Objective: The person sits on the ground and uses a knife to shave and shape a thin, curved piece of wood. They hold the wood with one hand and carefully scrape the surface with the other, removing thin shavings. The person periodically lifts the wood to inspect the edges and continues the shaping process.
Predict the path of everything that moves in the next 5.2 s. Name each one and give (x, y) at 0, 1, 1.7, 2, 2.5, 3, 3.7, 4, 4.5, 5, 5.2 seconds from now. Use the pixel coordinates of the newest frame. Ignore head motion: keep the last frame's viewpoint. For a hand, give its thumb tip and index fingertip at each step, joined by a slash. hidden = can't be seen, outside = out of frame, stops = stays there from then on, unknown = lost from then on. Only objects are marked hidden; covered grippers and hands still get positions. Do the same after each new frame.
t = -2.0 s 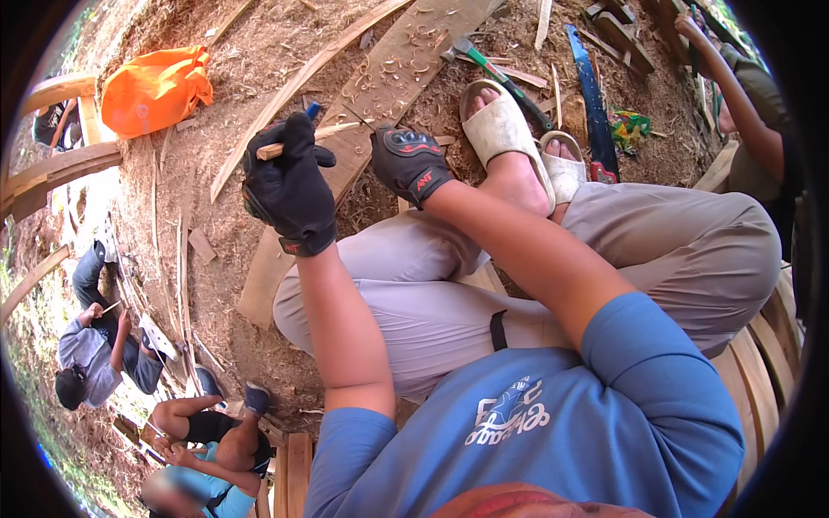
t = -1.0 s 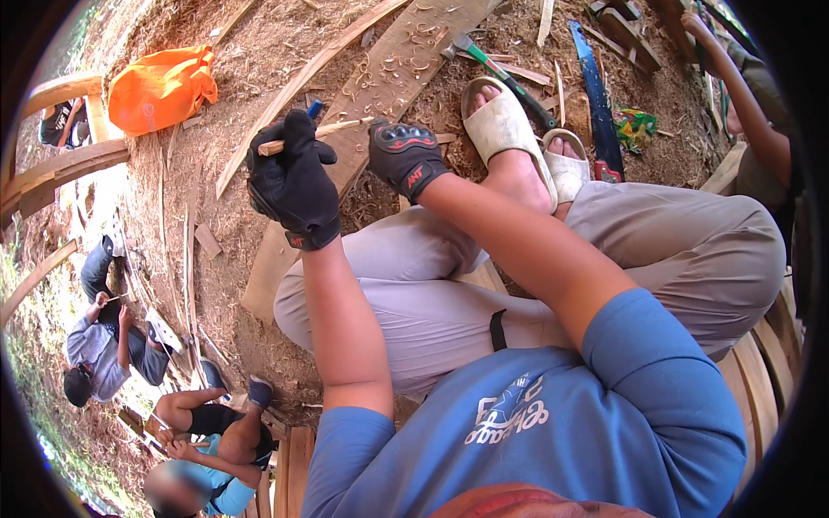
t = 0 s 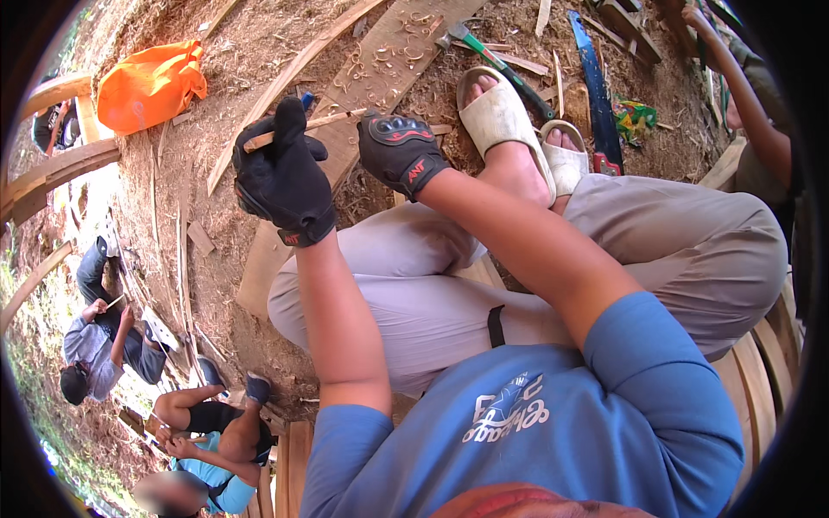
thin curved wooden stick: (311, 124) (296, 129) (323, 123) (315, 129) (311, 130) (305, 116) hidden (117, 346) (177, 224) (220, 127) (226, 139)
dark-bladed knife: (355, 118) (354, 121) (374, 116) (366, 122) (350, 121) (427, 19) hidden hidden outside (537, 78) (477, 84)
left hand: (287, 104)/(292, 118) (242, 119)/(266, 131) (291, 104)/(298, 121) (283, 106)/(294, 122) (286, 111)/(294, 125) (217, 148)/(244, 132) (76, 353)/(62, 353) (140, 388)/(114, 384) (215, 240)/(194, 128) (413, 127)/(429, 83) (387, 137)/(410, 105)
right hand: (374, 137)/(378, 137) (371, 132)/(375, 135) (389, 134)/(391, 136) (381, 136)/(384, 139) (378, 138)/(379, 136) (463, 45)/(469, 38) unknown

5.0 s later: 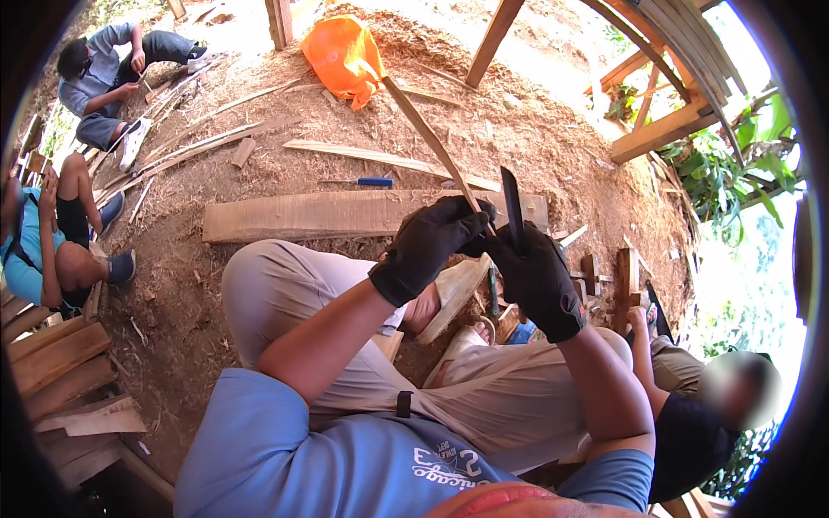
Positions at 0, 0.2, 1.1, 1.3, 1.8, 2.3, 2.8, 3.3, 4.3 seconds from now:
thin curved wooden stick: (438, 150) (429, 153) (496, 206) (500, 210) (505, 223) (485, 222) (382, 205) (380, 198) (374, 202)
dark-bladed knife: (517, 229) (501, 218) (534, 219) (535, 219) (532, 224) (511, 228) (408, 221) (406, 219) (392, 251)
left hand: (476, 213)/(486, 211) (462, 211)/(472, 213) (482, 259)/(494, 264) (483, 266)/(497, 267) (489, 275)/(500, 282) (463, 272)/(488, 245) (382, 214)/(387, 205) (375, 190)/(372, 192) (367, 199)/(366, 198)
right hand: (491, 247)/(490, 248) (487, 242)/(478, 233) (516, 223)/(510, 227) (520, 218)/(510, 228) (515, 224)/(512, 239) (502, 233)/(491, 239) (411, 232)/(416, 238) (410, 242)/(411, 241) (406, 246)/(404, 245)

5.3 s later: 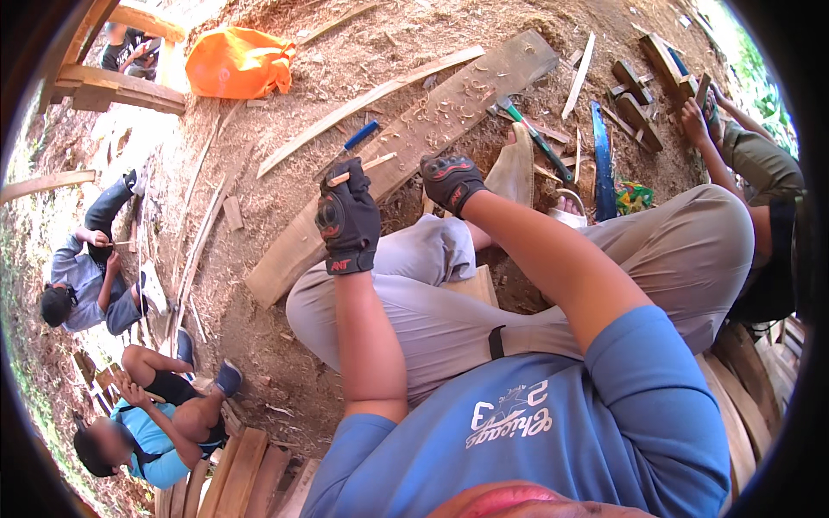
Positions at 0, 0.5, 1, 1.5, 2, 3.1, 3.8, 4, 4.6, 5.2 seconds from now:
thin curved wooden stick: (365, 167) (377, 170) (364, 164) (365, 165) (370, 164) (349, 166) (368, 151) (381, 156) stops
dark-bladed knife: (425, 184) (394, 165) (394, 142) (385, 161) (410, 161) (368, 163) (388, 150) (428, 166) (392, 161) (399, 162)
left hand: (356, 169)/(361, 168) (375, 170)/(374, 163) (360, 165)/(358, 159) (368, 161)/(365, 164) (363, 167)/(363, 167) (342, 162)/(346, 166) (365, 140)/(362, 146) (369, 143)/(367, 148) (374, 149)/(371, 149) (378, 155)/(378, 156)
right hand: (427, 171)/(429, 169) (403, 175)/(403, 173) (406, 163)/(408, 162) (400, 172)/(398, 168) (419, 169)/(419, 168) (382, 170)/(380, 168) (414, 170)/(417, 166) (435, 177)/(436, 175) (417, 176)/(418, 175) (413, 170)/(415, 172)

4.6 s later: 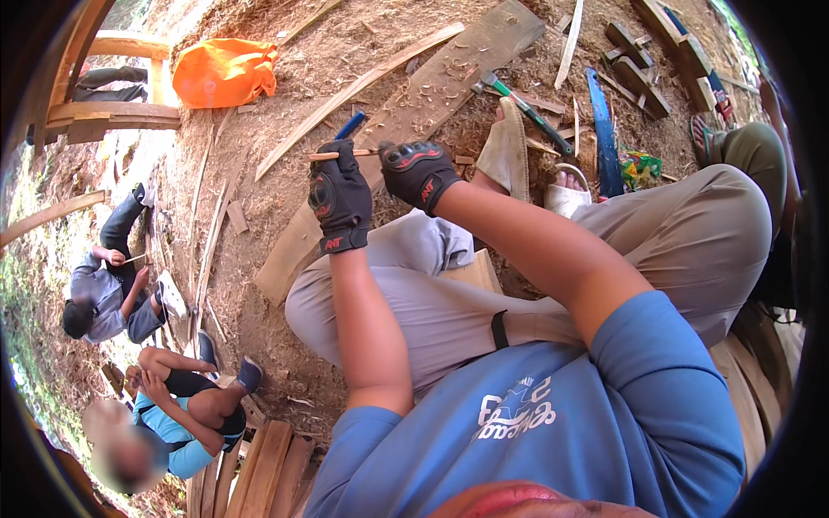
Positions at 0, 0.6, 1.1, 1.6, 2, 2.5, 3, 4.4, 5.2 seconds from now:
thin curved wooden stick: (352, 153) (357, 156) (360, 165) (363, 160) (362, 160) (377, 161) (361, 158) (357, 159) (356, 172)
dark-bladed knife: (377, 153) (383, 154) (386, 158) (418, 175) (385, 156) (416, 177) (381, 154) (401, 155) (383, 163)
left hand: (351, 146)/(350, 145) (355, 151)/(357, 152) (368, 156)/(367, 156) (368, 153)/(369, 153) (368, 151)/(367, 153) (380, 154)/(377, 154) (368, 150)/(368, 149) (354, 150)/(350, 155) (358, 163)/(351, 171)
right hand: (403, 166)/(406, 165) (397, 161)/(400, 162) (399, 171)/(401, 169) (435, 175)/(440, 175) (402, 165)/(404, 166) (427, 173)/(427, 171) (397, 164)/(396, 163) (415, 166)/(415, 167) (400, 173)/(399, 171)

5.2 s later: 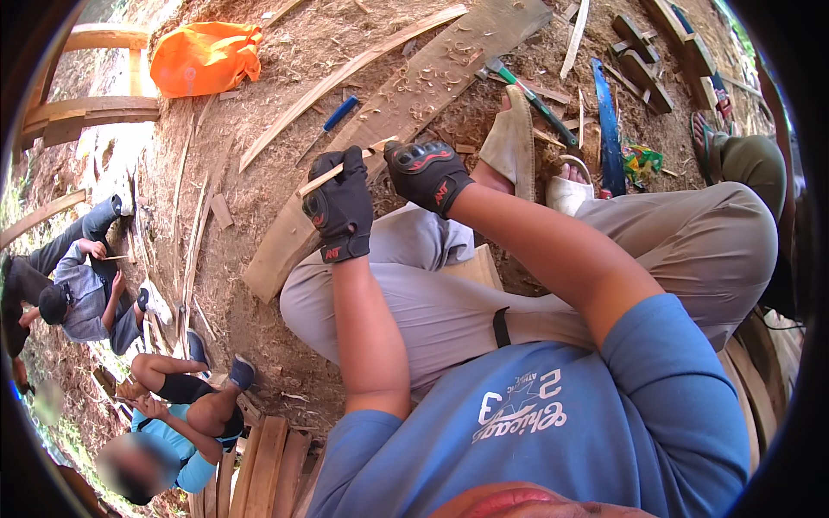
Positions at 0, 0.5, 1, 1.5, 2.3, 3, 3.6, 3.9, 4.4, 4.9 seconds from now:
thin curved wooden stick: (351, 162) (356, 156) (349, 152) (362, 148) (347, 157) (366, 145) (351, 145) (365, 150) (354, 143) (351, 142)
dark-bladed knife: (380, 152) (412, 156) (380, 140) (413, 152) (371, 144) (415, 153) (386, 139) (411, 148) (393, 137) (395, 134)
left hand: (354, 153)/(346, 162) (356, 145)/(349, 156) (358, 138)/(352, 149) (371, 135)/(366, 147) (352, 148)/(350, 152) (373, 129)/(366, 137) (359, 134)/(352, 140) (372, 134)/(365, 138) (361, 131)/(356, 136) (360, 128)/(352, 137)
right hand: (398, 162)/(397, 160) (423, 152)/(425, 151) (398, 153)/(400, 150) (423, 156)/(424, 154) (387, 155)/(387, 155) (426, 157)/(426, 154) (398, 149)/(402, 150) (423, 156)/(424, 151) (406, 148)/(408, 151) (412, 151)/(414, 151)

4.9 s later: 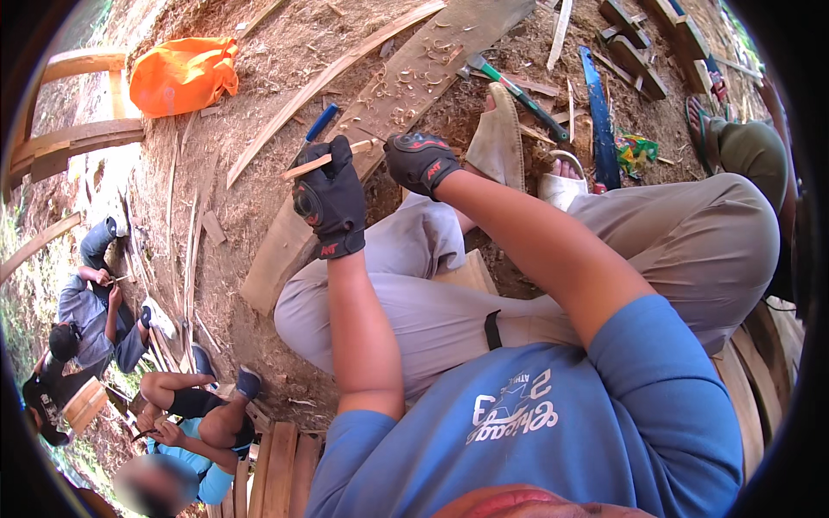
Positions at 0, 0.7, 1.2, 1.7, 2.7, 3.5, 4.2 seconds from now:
left hand: (339, 142)/(333, 151) (329, 143)/(325, 158) (333, 142)/(328, 160) (336, 141)/(330, 166) (336, 130)/(332, 163) (343, 140)/(342, 157) (330, 139)/(341, 166)
right hand: (398, 157)/(401, 155) (403, 158)/(406, 156) (402, 157)/(405, 155) (387, 156)/(391, 157) (403, 156)/(404, 155) (412, 161)/(414, 158) (378, 152)/(385, 157)

